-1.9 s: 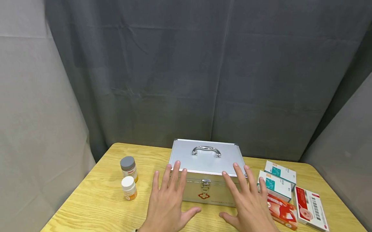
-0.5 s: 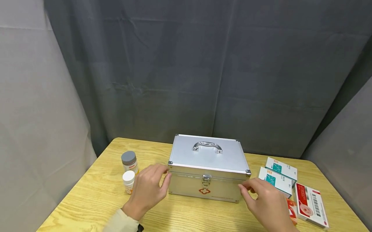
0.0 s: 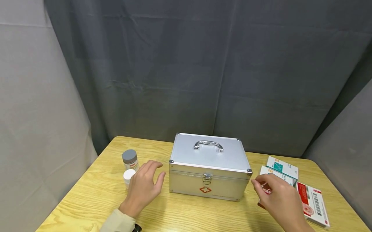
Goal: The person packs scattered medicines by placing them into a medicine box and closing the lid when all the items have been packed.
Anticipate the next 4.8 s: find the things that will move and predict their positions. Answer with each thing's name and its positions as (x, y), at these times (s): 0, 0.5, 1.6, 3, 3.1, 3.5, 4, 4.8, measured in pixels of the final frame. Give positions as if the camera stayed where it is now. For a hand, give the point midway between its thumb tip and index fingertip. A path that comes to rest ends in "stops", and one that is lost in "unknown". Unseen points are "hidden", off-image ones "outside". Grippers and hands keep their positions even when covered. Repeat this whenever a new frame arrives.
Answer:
left hand: (169, 168) (173, 164) (180, 167) (179, 162) stops
right hand: (257, 180) (256, 173) (247, 177) (246, 174) (246, 174) (248, 173) stops

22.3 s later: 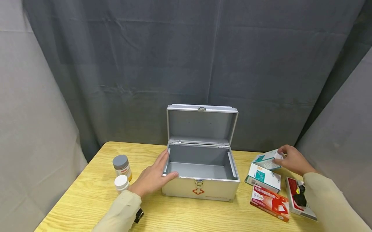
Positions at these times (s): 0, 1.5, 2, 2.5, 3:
right hand: (278, 157) (269, 156) (270, 156) (274, 154) unknown

